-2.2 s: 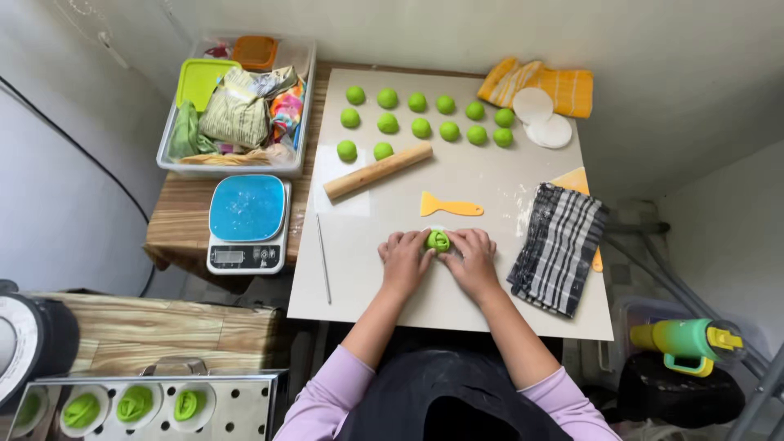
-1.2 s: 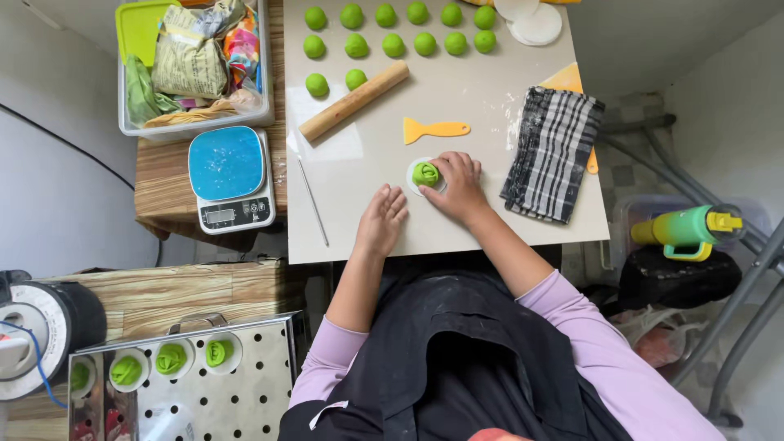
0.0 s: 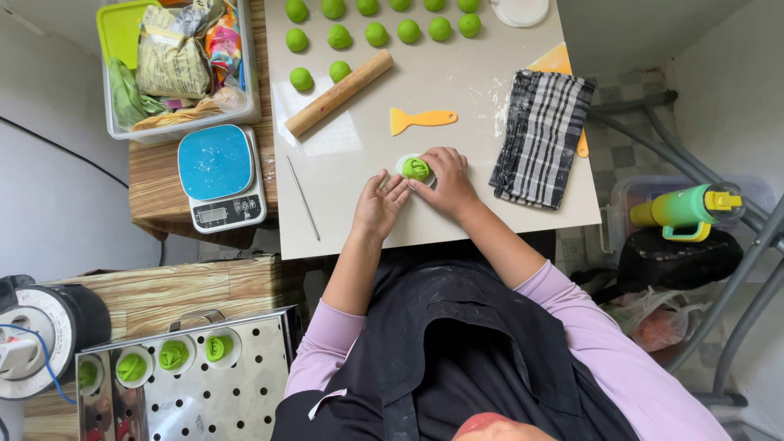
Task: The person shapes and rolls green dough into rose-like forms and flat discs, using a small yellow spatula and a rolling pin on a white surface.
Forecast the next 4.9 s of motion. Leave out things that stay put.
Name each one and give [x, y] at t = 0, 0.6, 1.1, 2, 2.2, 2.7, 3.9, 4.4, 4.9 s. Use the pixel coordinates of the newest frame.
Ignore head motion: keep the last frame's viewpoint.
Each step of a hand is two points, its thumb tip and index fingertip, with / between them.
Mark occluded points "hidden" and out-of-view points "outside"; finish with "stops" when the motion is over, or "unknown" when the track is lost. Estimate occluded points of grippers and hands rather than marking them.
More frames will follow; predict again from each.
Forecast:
green dough rose on white paper liner: [415, 169] [414, 174] [385, 187] [270, 339] [268, 345] [265, 351] stops
wooden rolling pin: [339, 93] [339, 93] [339, 93] [339, 93] [339, 93] [339, 93] [339, 93] [348, 100] [390, 116]
left hand: [382, 174]/[389, 168] [398, 166]/[407, 162] [364, 185]/[371, 175] [244, 353]/[242, 347] [239, 366]/[231, 358] [272, 361]/[230, 355] [374, 167]/[354, 145] [350, 122]/[326, 101] [381, 124]/[375, 113]
right hand: [411, 184]/[418, 163] [407, 189]/[415, 161] [421, 187]/[421, 146] [428, 186]/[424, 167] [423, 188]/[420, 169] [425, 188]/[421, 172] [430, 178]/[440, 183] [425, 171]/[428, 171] [421, 152]/[420, 125]

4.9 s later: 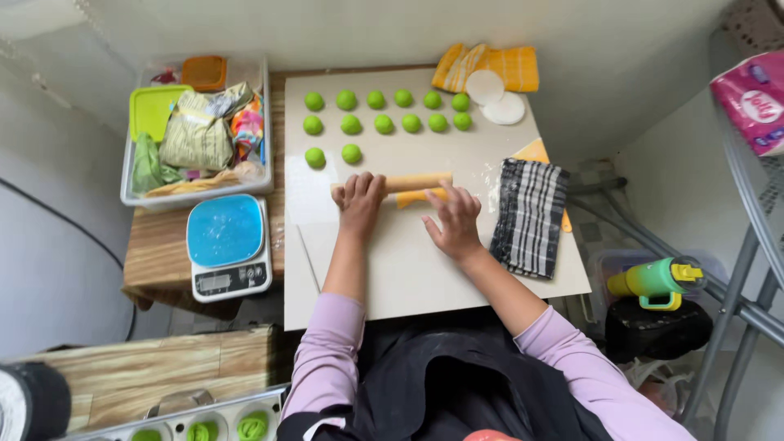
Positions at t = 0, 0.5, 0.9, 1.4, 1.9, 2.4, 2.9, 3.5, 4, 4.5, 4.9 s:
wooden rolling pin: [393, 185] [434, 196] [523, 179] [523, 188] stops
small yellow spatula: [420, 196] [420, 196] [420, 196] [420, 196] [417, 192] [382, 156] [368, 162] [463, 207] [464, 189] [466, 170] [466, 170]
green dough piece: [352, 154] [352, 154] [352, 154] [352, 154] [352, 154] [349, 153] [348, 156] [373, 190] [384, 193] [381, 190] [378, 191]
left hand: [386, 191]/[381, 182] [400, 202]/[395, 176] [385, 188]/[374, 169] [378, 188]/[367, 169] [370, 185]/[353, 165] [357, 167]/[337, 146] [360, 164]/[339, 149] [383, 194]/[364, 182] [393, 200]/[378, 185] stops
right hand: [425, 216]/[426, 193] [447, 216]/[452, 201] [525, 198]/[537, 184] [451, 208]/[450, 187] [424, 194]/[428, 187] [380, 155]/[387, 154] [367, 159]/[371, 157] [462, 218]/[466, 208] [470, 200]/[466, 192] [458, 180]/[461, 159] [385, 266]/[387, 232]

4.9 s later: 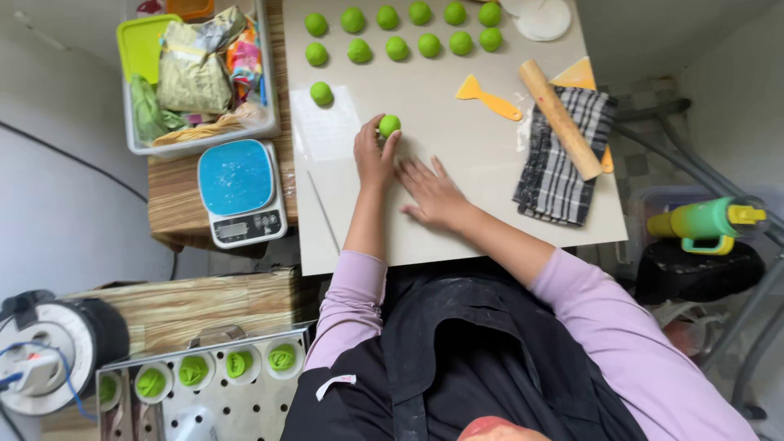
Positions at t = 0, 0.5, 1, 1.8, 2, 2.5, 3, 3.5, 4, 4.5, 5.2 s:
wooden rolling pin: [560, 119] [560, 119] [560, 119] [560, 119] [560, 119] [562, 109] [428, 169] [432, 164] [435, 170] [435, 167] [434, 164]
green dough piece: [390, 125] [421, 153] [430, 166] [433, 168] [435, 169] [435, 169] [429, 179] [434, 169] [433, 171] [436, 173] [434, 150]
left hand: [399, 132]/[382, 116] [430, 166]/[415, 141] [425, 180]/[424, 153] [416, 167]/[409, 146] [442, 180]/[418, 146] [448, 190]/[424, 162] [411, 137]/[394, 117] [421, 133]/[398, 116] [419, 152]/[400, 133] [425, 153]/[402, 125] [431, 162]/[404, 137]
right hand: [396, 210]/[398, 172] [426, 165]/[432, 124] [427, 174]/[425, 154] [431, 174]/[443, 134] [466, 146]/[476, 122] [561, 129]/[576, 108] [437, 179]/[430, 157] [448, 143]/[440, 118] [446, 158]/[445, 130] [442, 155]/[447, 125] [444, 164]/[450, 129]

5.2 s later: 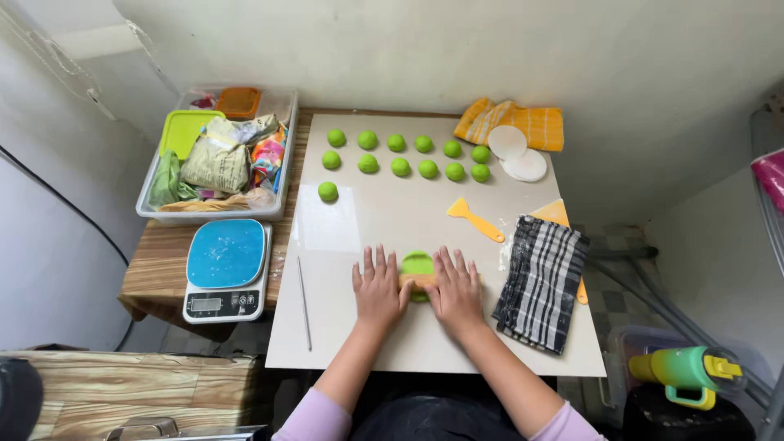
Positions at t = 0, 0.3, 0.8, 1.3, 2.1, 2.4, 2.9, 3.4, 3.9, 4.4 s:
wooden rolling pin: [416, 283] [422, 302] [477, 291] [479, 294] [426, 299] [420, 290] [412, 277] [416, 297] [422, 282] [425, 275]
green dough piece: [418, 271] [417, 279] [420, 289] [430, 290] [418, 289] [417, 293] [414, 295] [414, 284] [415, 279] [420, 295]
left hand: [414, 281]/[392, 255] [407, 302]/[400, 285] [417, 278]/[414, 266] [423, 283]/[416, 272] [407, 299]/[383, 269] [400, 278]/[380, 254] [394, 254]/[372, 233] [402, 297]/[381, 271] [401, 282]/[382, 257] [404, 248]/[382, 225]
right hand: [426, 286]/[435, 255] [446, 313]/[439, 292] [476, 304]/[494, 289] [479, 309]/[496, 291] [432, 311]/[442, 285] [434, 277]/[437, 257] [427, 251]/[428, 234] [437, 298]/[437, 269] [434, 273]/[433, 251] [434, 246]/[436, 226]

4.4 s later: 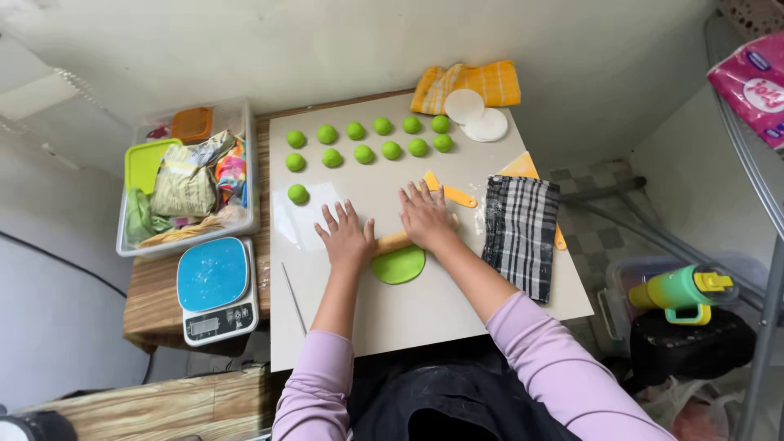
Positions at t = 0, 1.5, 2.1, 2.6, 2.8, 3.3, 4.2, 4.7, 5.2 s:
wooden rolling pin: [394, 241] [399, 258] [396, 243] [393, 234] [395, 246] [398, 272] [454, 253] stops
left hand: [373, 221]/[347, 203] [386, 259]/[360, 236] [381, 233]/[351, 213] [375, 213]/[345, 198] [382, 244]/[355, 222] [367, 277]/[363, 261] [379, 238]/[375, 239] [389, 240]/[385, 242] [386, 236]/[382, 235]
right hand: [400, 211]/[399, 192] [407, 248]/[405, 225] [390, 225]/[393, 205] [385, 206]/[391, 183] [395, 237]/[398, 208] [413, 276]/[413, 259] [454, 270]/[464, 246] stops

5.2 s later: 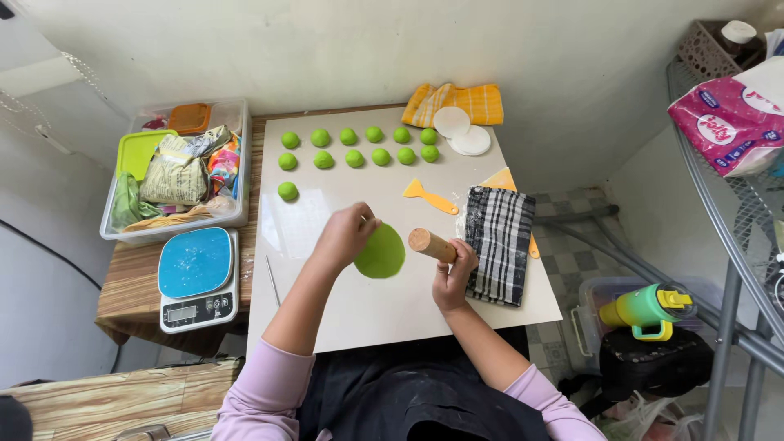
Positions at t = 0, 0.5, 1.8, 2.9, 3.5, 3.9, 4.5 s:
wooden rolling pin: [441, 249] [435, 248] [380, 274] [377, 243] [387, 263] [388, 275] [394, 288]
left hand: [376, 227]/[372, 226] [366, 233]/[353, 228] [355, 273]/[343, 250] [361, 227]/[343, 214] [376, 264]/[367, 261] [370, 255]/[370, 257] [359, 235]/[361, 238]
right hand: [440, 266]/[450, 243] [436, 266]/[447, 242] [389, 283]/[391, 262] [383, 228]/[378, 211] [393, 269]/[396, 237] [404, 280]/[424, 244] [412, 287]/[421, 260]

